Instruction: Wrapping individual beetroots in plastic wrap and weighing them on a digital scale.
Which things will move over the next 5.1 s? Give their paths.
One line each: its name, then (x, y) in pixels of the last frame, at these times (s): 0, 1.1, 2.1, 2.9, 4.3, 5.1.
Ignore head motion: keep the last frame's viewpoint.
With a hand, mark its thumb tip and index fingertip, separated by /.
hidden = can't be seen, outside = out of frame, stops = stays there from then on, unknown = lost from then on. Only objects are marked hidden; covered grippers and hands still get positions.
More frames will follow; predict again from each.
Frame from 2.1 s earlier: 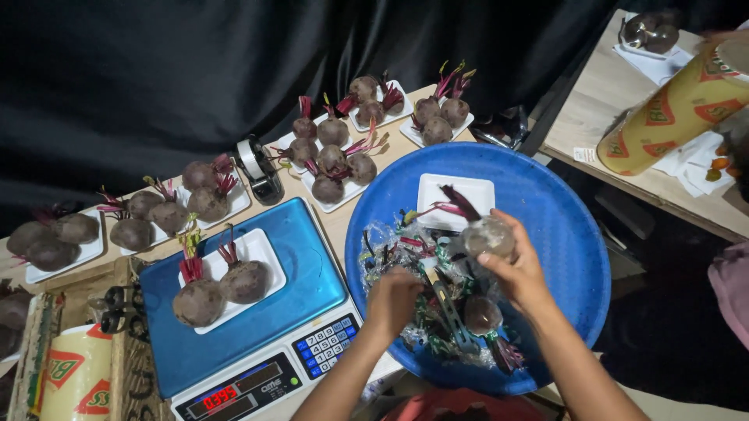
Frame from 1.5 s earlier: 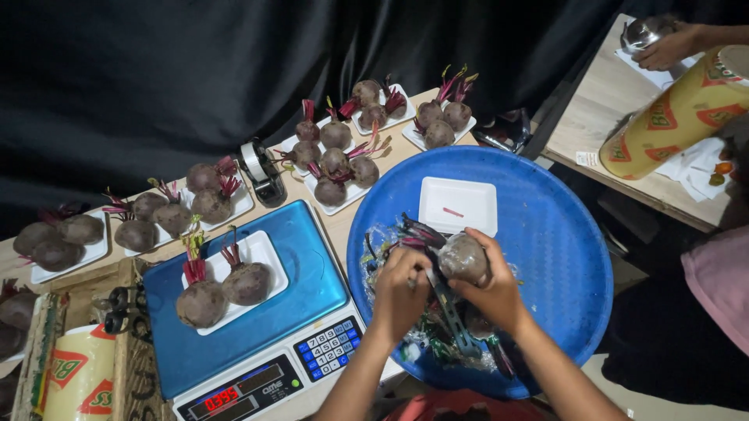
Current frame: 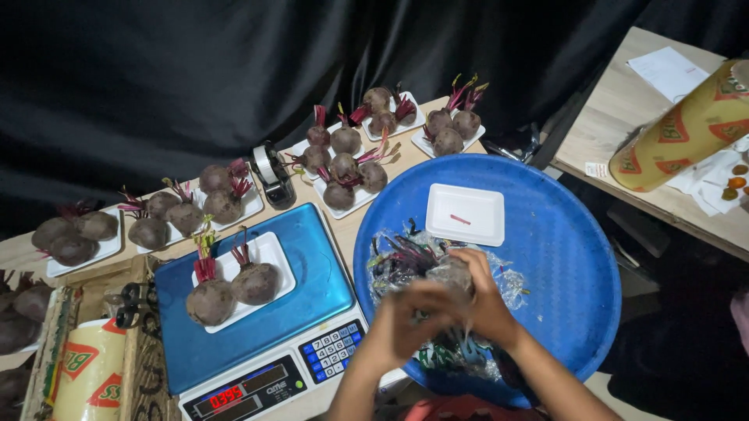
beetroot with dark stalks: (448, 278) (447, 292) (428, 296) (439, 293) (449, 267) (419, 283)
piece of clear plastic wrap: (448, 274) (444, 279) (423, 258) (419, 268) (413, 273) hidden
blue utility knife: (463, 325) (463, 325) (463, 325) (463, 325) (463, 325) (498, 308)
left hand: (450, 314)/(446, 300) (401, 272)/(406, 265) (444, 296)/(433, 275) (442, 286)/(430, 287) (419, 265)/(393, 239) (400, 272)/(402, 264)
right hand: (433, 304)/(446, 254) (446, 321)/(443, 253) (457, 295)/(452, 257) (447, 271)/(466, 287) (469, 242)/(472, 241) (433, 315)/(445, 294)

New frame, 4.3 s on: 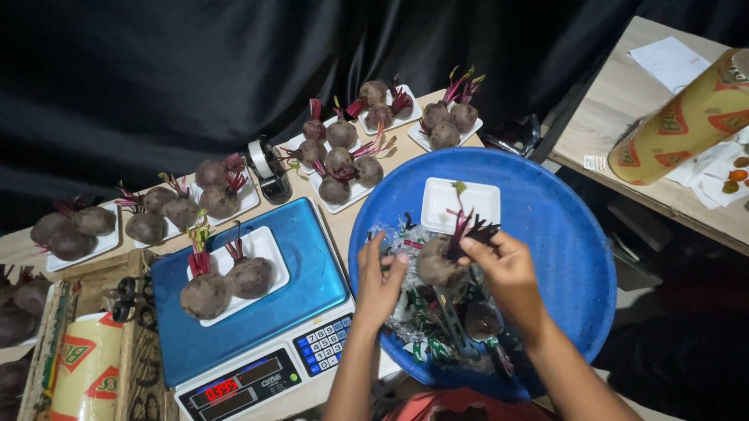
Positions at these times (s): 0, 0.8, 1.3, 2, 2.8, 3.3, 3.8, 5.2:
beetroot with dark stalks: (441, 263) (413, 279) (393, 278) (395, 282) (395, 278) (393, 281) (399, 299) (394, 287)
blue utility knife: (454, 324) (490, 305) (506, 296) (440, 276) (438, 276) (431, 274) (442, 282) (453, 285)
left hand: (412, 261)/(386, 235) (394, 268)/(397, 260) (379, 273)/(386, 264) (412, 288)/(393, 257) (417, 289)/(391, 252) (411, 291)/(389, 255) (378, 286)/(409, 273) (374, 274)/(405, 272)
right hand: (461, 238)/(464, 238) (428, 311)/(441, 289) (521, 302)/(479, 280) (447, 284)/(424, 251) (429, 286)/(412, 254) (421, 284)/(409, 266) (437, 295)/(407, 262) (454, 299)/(430, 242)

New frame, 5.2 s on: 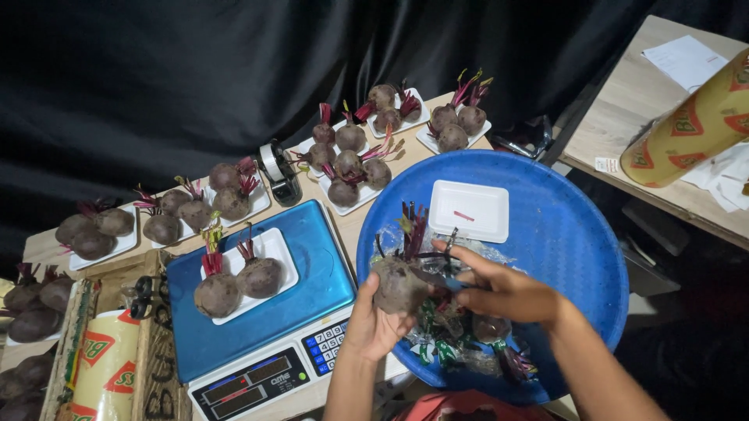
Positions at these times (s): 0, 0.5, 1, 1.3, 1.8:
blue utility knife: (456, 285) (443, 278) (442, 279) (439, 281) (436, 283)
left hand: (379, 273)/(410, 272) (406, 290)/(400, 260) (386, 276)/(416, 275) (367, 267)/(410, 267) (378, 269)/(416, 277)
right hand: (458, 299)/(434, 242) (440, 287)/(453, 306) (442, 286)/(427, 246) (438, 292)/(417, 247) (436, 293)/(416, 264)

